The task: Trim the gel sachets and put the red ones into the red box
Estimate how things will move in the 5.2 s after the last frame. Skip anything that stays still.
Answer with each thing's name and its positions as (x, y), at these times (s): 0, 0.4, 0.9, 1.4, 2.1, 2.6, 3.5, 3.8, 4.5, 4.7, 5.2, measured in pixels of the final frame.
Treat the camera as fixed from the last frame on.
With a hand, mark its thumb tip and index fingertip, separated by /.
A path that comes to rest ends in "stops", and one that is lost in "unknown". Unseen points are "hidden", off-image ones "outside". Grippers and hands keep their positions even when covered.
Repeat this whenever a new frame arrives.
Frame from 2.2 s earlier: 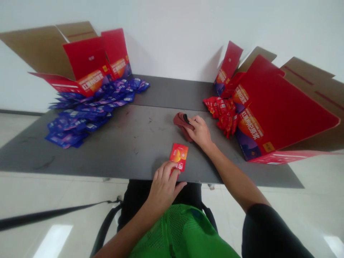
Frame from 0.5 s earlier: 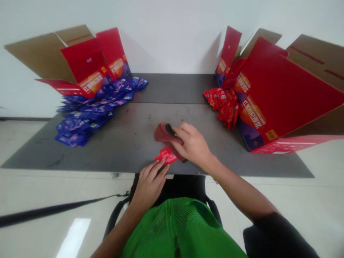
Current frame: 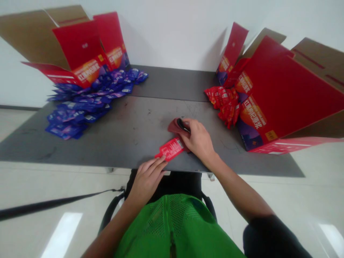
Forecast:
red gel sachet: (171, 149) (170, 150) (159, 156) (175, 147) (201, 104) (223, 89) hidden hidden hidden hidden hidden
brown and black cloth: (179, 128) (176, 134) (157, 143) (191, 126) (197, 138) (199, 143) (202, 136) (208, 133) (312, 176) (283, 166) (276, 164)
left hand: (164, 172)/(168, 162) (163, 171)/(168, 164) (163, 172)/(168, 166) (176, 158)/(172, 145) (198, 101)/(197, 106) (227, 89)/(227, 86) (203, 80)/(204, 85) (185, 95)/(188, 99) (178, 103)/(182, 109) (181, 107)/(181, 109) (183, 110)/(183, 110)
right hand: (179, 134)/(179, 124) (180, 137)/(178, 132) (164, 147)/(162, 142) (195, 128)/(195, 124) (202, 139)/(202, 134) (202, 140)/(203, 135) (207, 136)/(207, 132) (213, 133)/(212, 127) (315, 178)/(308, 180) (296, 166)/(304, 171) (300, 169)/(308, 177)

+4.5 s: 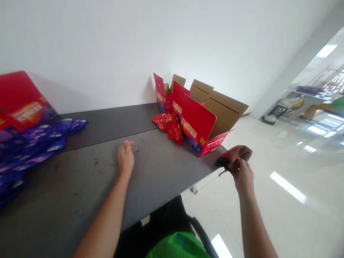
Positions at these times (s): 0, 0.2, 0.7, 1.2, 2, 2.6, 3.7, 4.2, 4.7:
brown and black cloth: (233, 157) (221, 157) (218, 158) stops
red gel sachet: hidden hidden hidden hidden hidden (179, 132) (127, 141) (108, 124) (102, 115)
left hand: (126, 142)/(134, 144) (132, 143)/(134, 144) (135, 145)/(135, 145) (134, 143)/(133, 143) (118, 140)/(130, 143) (117, 141)/(130, 145) (128, 141)/(134, 146) (108, 122)/(112, 125) (104, 113)/(102, 114)
right hand: (235, 157)/(234, 159) (225, 154)/(231, 154) (227, 155)/(235, 157) (226, 162)/(229, 165) (180, 137)/(182, 136) (183, 136)/(184, 137) (138, 138)/(135, 138) (128, 150)/(132, 135) (125, 154)/(121, 143)

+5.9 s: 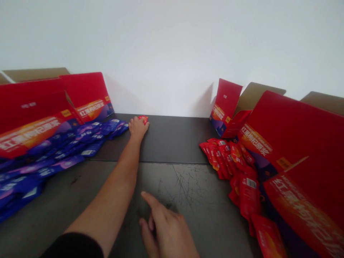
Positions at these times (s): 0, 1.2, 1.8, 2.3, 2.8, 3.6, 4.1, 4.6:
red gel sachet: (269, 238) (269, 238) (259, 236) (198, 189) (133, 171) (147, 130) (135, 162) (140, 169)
left hand: (148, 123)/(143, 121) (157, 144)/(152, 135) (158, 181)/(158, 168) (153, 197)/(168, 197) (112, 173)/(124, 171) (100, 169)/(122, 169) (88, 161)/(120, 162) (118, 174)/(132, 170)
right hand: (146, 224)/(141, 195) (210, 216)/(217, 209) outside outside/(211, 221) (116, 208)/(134, 184) (130, 136)/(140, 139) (128, 157)/(126, 158) (126, 156)/(113, 152)

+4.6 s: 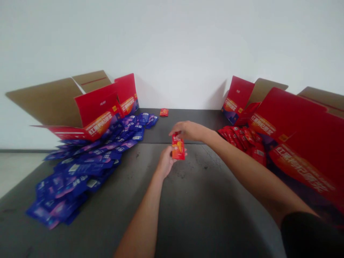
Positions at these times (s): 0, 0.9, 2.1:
red gel sachet: (178, 148) (173, 112) (163, 112)
left hand: (175, 147)/(180, 146) (160, 142)/(163, 137) (161, 143)/(171, 142)
right hand: (177, 136)/(169, 134) (176, 119)/(178, 122) (165, 111)/(167, 111)

